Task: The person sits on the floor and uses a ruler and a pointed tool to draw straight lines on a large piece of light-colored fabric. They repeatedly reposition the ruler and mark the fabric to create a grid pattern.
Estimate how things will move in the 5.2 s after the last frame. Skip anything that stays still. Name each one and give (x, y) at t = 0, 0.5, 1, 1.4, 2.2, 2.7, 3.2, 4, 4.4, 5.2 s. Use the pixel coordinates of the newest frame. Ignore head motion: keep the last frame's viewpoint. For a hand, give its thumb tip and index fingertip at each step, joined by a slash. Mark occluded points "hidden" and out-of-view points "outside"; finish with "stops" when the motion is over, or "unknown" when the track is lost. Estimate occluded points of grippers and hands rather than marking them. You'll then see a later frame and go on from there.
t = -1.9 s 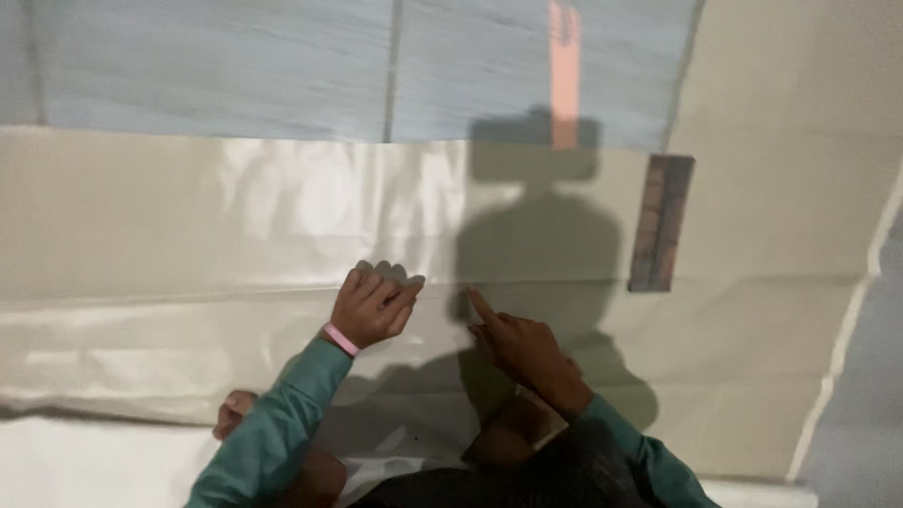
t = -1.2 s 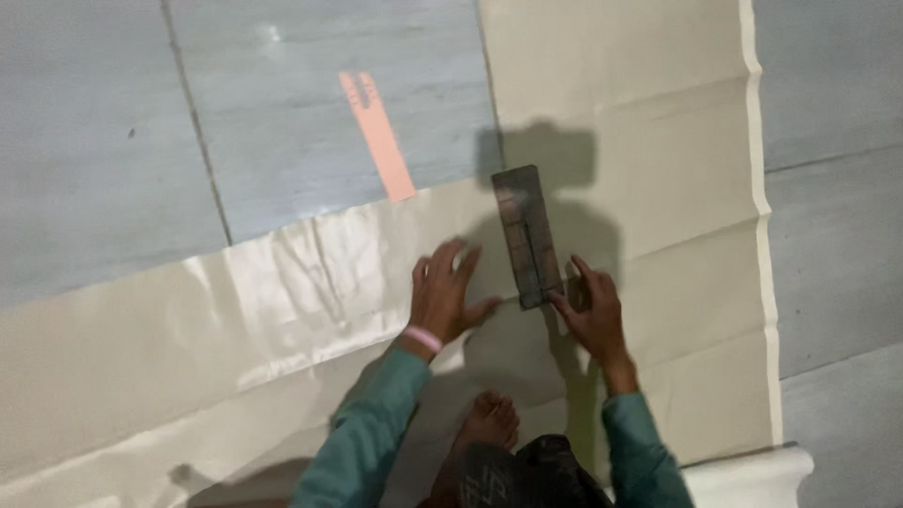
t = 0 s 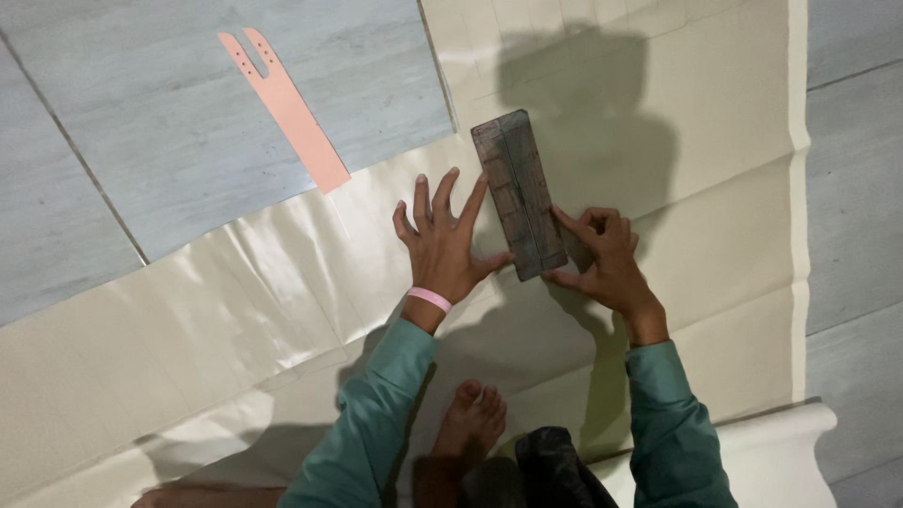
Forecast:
dark rectangular ruler template: (519, 195) (521, 191) (520, 189) (520, 193) (518, 200) (516, 198) (511, 198) (195, 311) stops
left hand: (514, 264)/(484, 180) (517, 262)/(486, 175) (520, 265)/(482, 170) (521, 276)/(492, 175) (500, 238)/(522, 179) (501, 234)/(524, 160) (498, 241)/(517, 162) (295, 179)/(243, 140) (285, 180)/(218, 127) (474, 130)/(436, 75)
right hand: (542, 285)/(551, 214) (543, 285)/(552, 212) (544, 281)/(553, 210) (556, 261)/(574, 201) (545, 127)/(528, 120) (560, 210)/(555, 192) (578, 284)/(566, 270) (617, 345)/(612, 331) (534, 211)/(571, 143) outside

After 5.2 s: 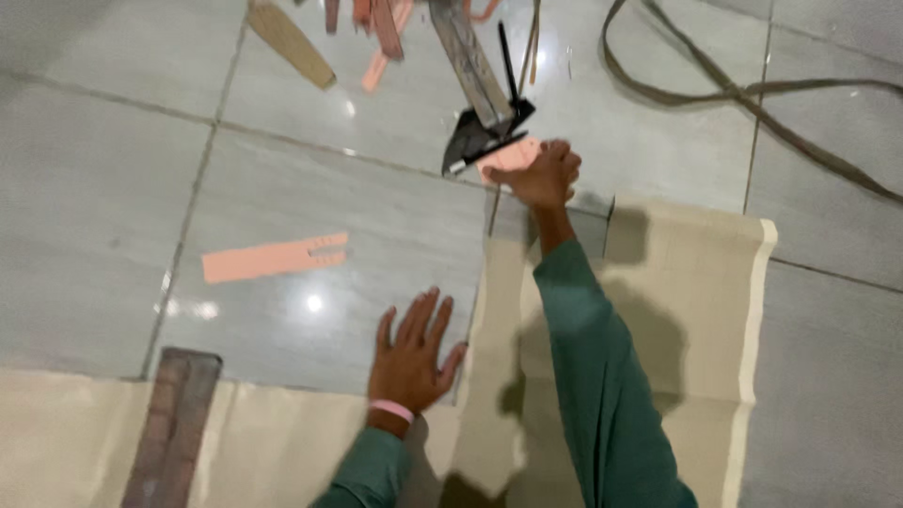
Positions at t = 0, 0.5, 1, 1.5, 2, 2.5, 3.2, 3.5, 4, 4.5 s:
small pink template: (508, 159) (524, 452) (528, 451) (518, 417) (503, 419) (506, 411) stops
left hand: (459, 348)/(444, 300) (433, 353)/(417, 307) (471, 490)/(469, 460) (471, 441)/(470, 412) (475, 437)/(477, 395) (475, 428)/(488, 398) (491, 424)/(488, 398) (506, 416)/(516, 383) (500, 419)/(510, 388) (502, 420)/(513, 395)
right hand: (491, 173)/(549, 149) (535, 391)/(537, 374) (517, 472)/(531, 425) (507, 448)/(523, 405) (498, 443)/(516, 398) (496, 438)/(514, 396) (499, 437)/(515, 393) (550, 414)/(563, 384) (517, 447)/(507, 441) (520, 403)/(521, 393)

